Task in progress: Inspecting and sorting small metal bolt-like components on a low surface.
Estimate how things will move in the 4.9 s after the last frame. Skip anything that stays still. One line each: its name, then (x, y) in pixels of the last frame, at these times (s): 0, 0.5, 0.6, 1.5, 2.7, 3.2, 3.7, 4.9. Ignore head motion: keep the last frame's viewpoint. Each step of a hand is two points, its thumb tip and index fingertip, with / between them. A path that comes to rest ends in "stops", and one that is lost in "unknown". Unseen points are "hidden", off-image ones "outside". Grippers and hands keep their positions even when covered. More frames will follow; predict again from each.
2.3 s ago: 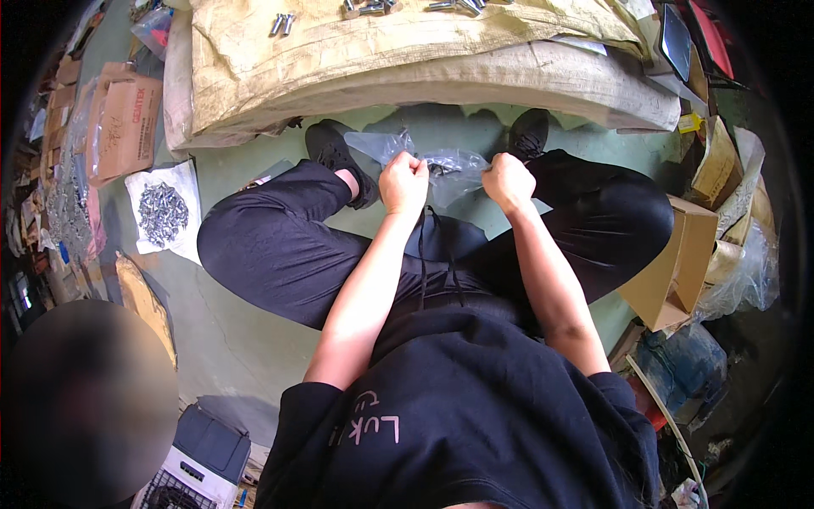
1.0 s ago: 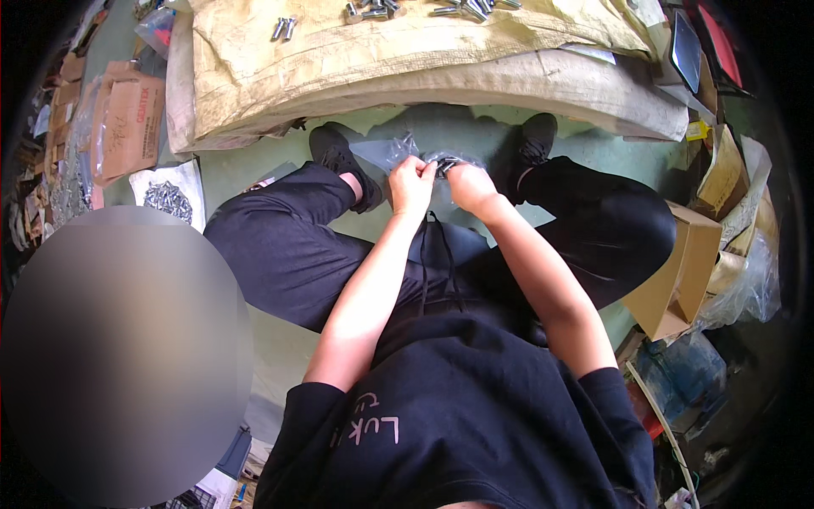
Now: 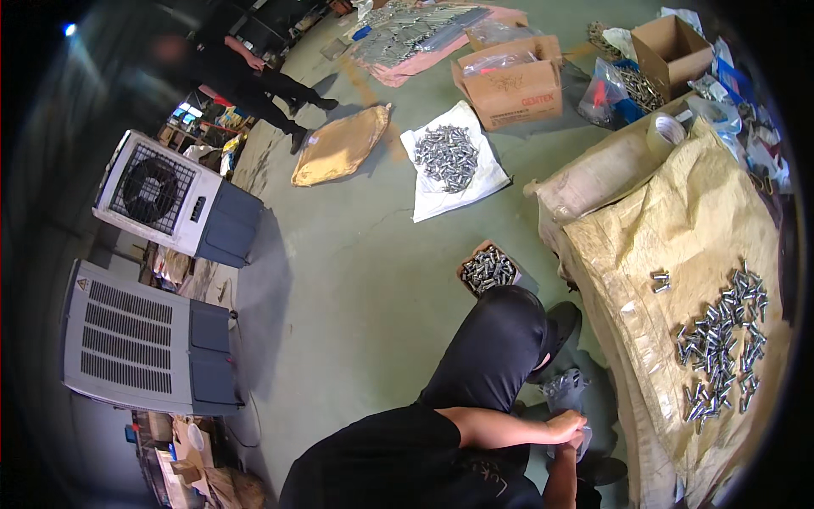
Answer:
clear plastic bag of bolts: (574, 438) (567, 428) (567, 432) (552, 451) stops
right hand: (551, 423)/(551, 425) (569, 437)/(572, 438) (574, 442)/(575, 443) (579, 446)/(577, 444) (586, 444)/(584, 445) stops

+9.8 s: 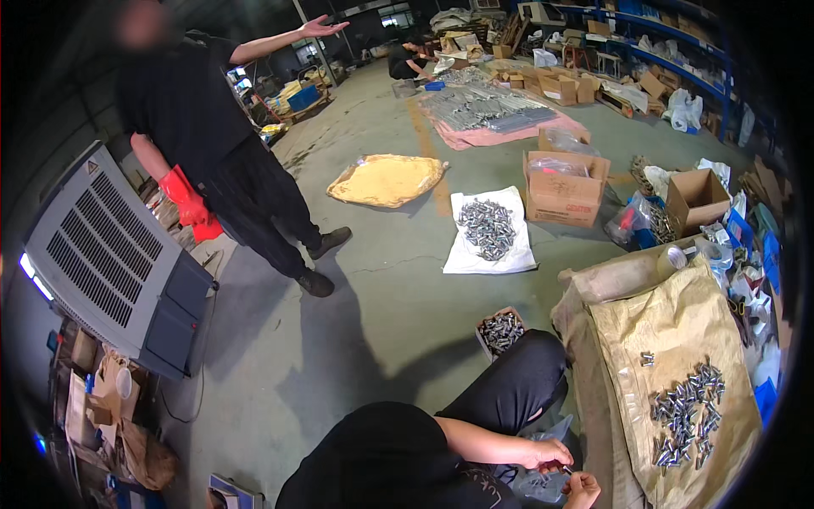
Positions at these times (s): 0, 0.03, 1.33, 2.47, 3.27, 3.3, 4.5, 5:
silver metal bolt: (566, 470) (566, 469) (605, 443) (598, 443) hidden hidden hidden hidden
small group of silver bolts: (647, 359) (647, 359) (647, 359) (647, 359) (647, 359) (647, 359) (651, 367) (658, 375)
left hand: (570, 461)/(570, 463) (570, 461)/(570, 463) (599, 433)/(612, 418) (596, 426)/(608, 418) (517, 484)/(535, 478) (517, 483)/(535, 478) (643, 368)/(652, 362) (670, 422)/(683, 400)
right hand: (576, 474)/(575, 472) (577, 474)/(575, 472) (596, 454)/(607, 448) (595, 457)/(603, 454) (545, 481)/(548, 482) (546, 481)/(550, 481) (569, 500)/(579, 500) (565, 499)/(576, 497)

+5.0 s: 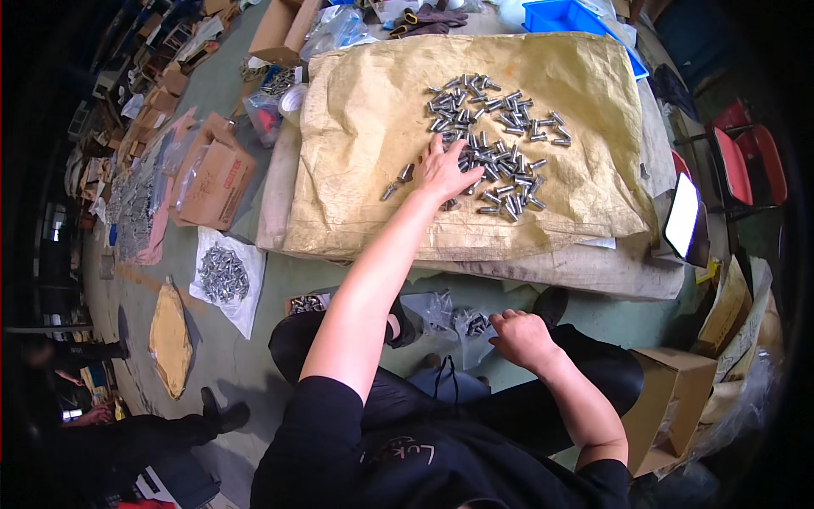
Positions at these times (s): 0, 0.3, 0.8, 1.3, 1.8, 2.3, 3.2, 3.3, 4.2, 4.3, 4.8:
handful of silver bolts: hidden hidden (453, 175) (456, 181) (451, 175) (448, 176) (422, 174) (421, 175) (416, 329) (417, 340) (419, 355)
silver metal bolt: hidden hidden hidden hidden hidden hidden hidden hidden (445, 305) (444, 316) (445, 328)
left hand: (476, 170)/(461, 141) (483, 193)/(471, 166) (477, 200)/(466, 176) (472, 195)/(461, 181) (467, 197)/(459, 175) (455, 181)/(450, 168) (409, 152)/(426, 145) (408, 153)/(425, 145) (415, 293)/(448, 291) (416, 305)/(448, 303) (401, 310)/(449, 315)
right hand: (496, 341)/(502, 327) (491, 344)/(496, 330) (491, 347)/(496, 332) (488, 349)/(491, 334) (494, 349)/(490, 340) (494, 347)/(491, 340) (490, 346)/(489, 340) (491, 347)/(489, 339) (468, 311)/(455, 305) (459, 321)/(450, 313) (460, 333)/(453, 323)

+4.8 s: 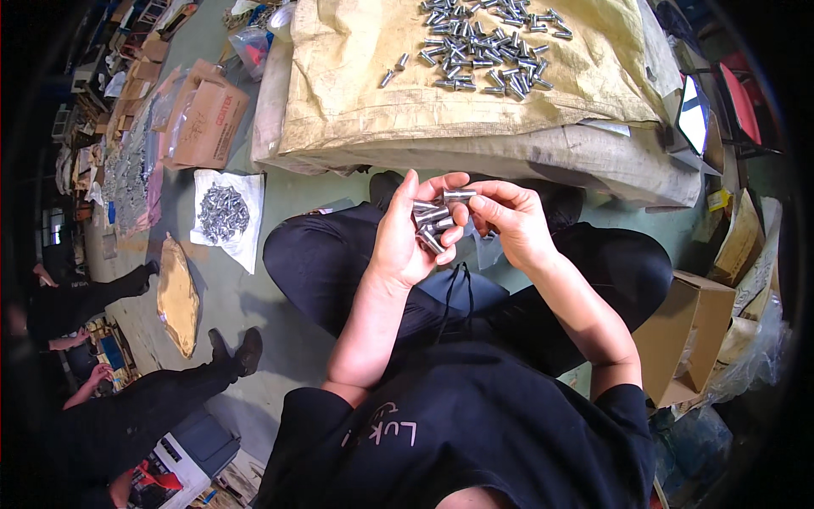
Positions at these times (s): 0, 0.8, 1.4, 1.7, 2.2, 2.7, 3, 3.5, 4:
handful of silver bolts: (431, 225) (431, 230) (411, 219) (411, 219) (408, 221) (411, 223) (421, 233) (431, 245) (417, 231)
silver metal bolt: (459, 196) (460, 200) (454, 203) (455, 203) (454, 204) (454, 206) (459, 209) (499, 231) hidden
left hand: (407, 171)/(462, 177) (417, 184)/(459, 182) (439, 213)/(440, 190) (439, 213)/(439, 186) (439, 216)/(435, 188) (438, 215)/(440, 194) (433, 212)/(446, 208) (430, 210)/(452, 216) (455, 227)/(453, 203)
right hand: (476, 199)/(467, 192) (475, 207)/(470, 197) (469, 215)/(463, 196) (471, 214)/(465, 194) (469, 216)/(463, 194) (470, 215)/(465, 195) (471, 216)/(467, 197) (467, 224)/(465, 211) (473, 206)/(455, 206)

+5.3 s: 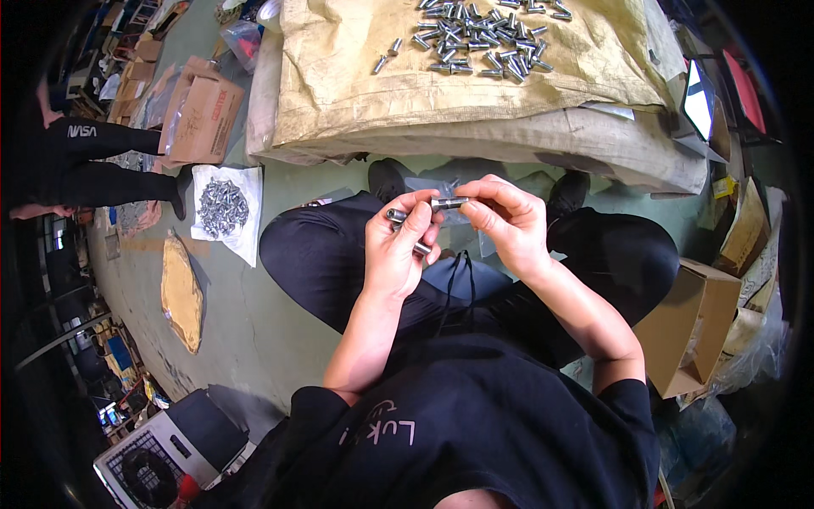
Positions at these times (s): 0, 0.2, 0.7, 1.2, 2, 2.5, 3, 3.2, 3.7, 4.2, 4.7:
handful of silver bolts: (406, 227) (405, 225) (399, 226) (406, 226) (416, 231) (418, 230) (408, 232) (407, 231) (401, 228) (397, 226) (430, 236)
left hand: (421, 205)/(433, 195) (425, 207)/(434, 193) (428, 215)/(427, 195) (439, 221)/(433, 193) (447, 226)/(438, 200) (450, 227)/(444, 203) (440, 226)/(433, 201) (441, 224)/(433, 199) (435, 221)/(426, 194) (430, 218)/(429, 195) (444, 229)/(441, 188)
right hand: (466, 207)/(460, 192) (465, 212)/(463, 197) (462, 216)/(457, 200) (467, 212)/(460, 193) (455, 215)/(451, 204) (495, 176)/(456, 201) (478, 194)/(448, 200) (473, 203)/(447, 199) (457, 222)/(445, 198) (455, 227)/(454, 207) (441, 222)/(444, 212)

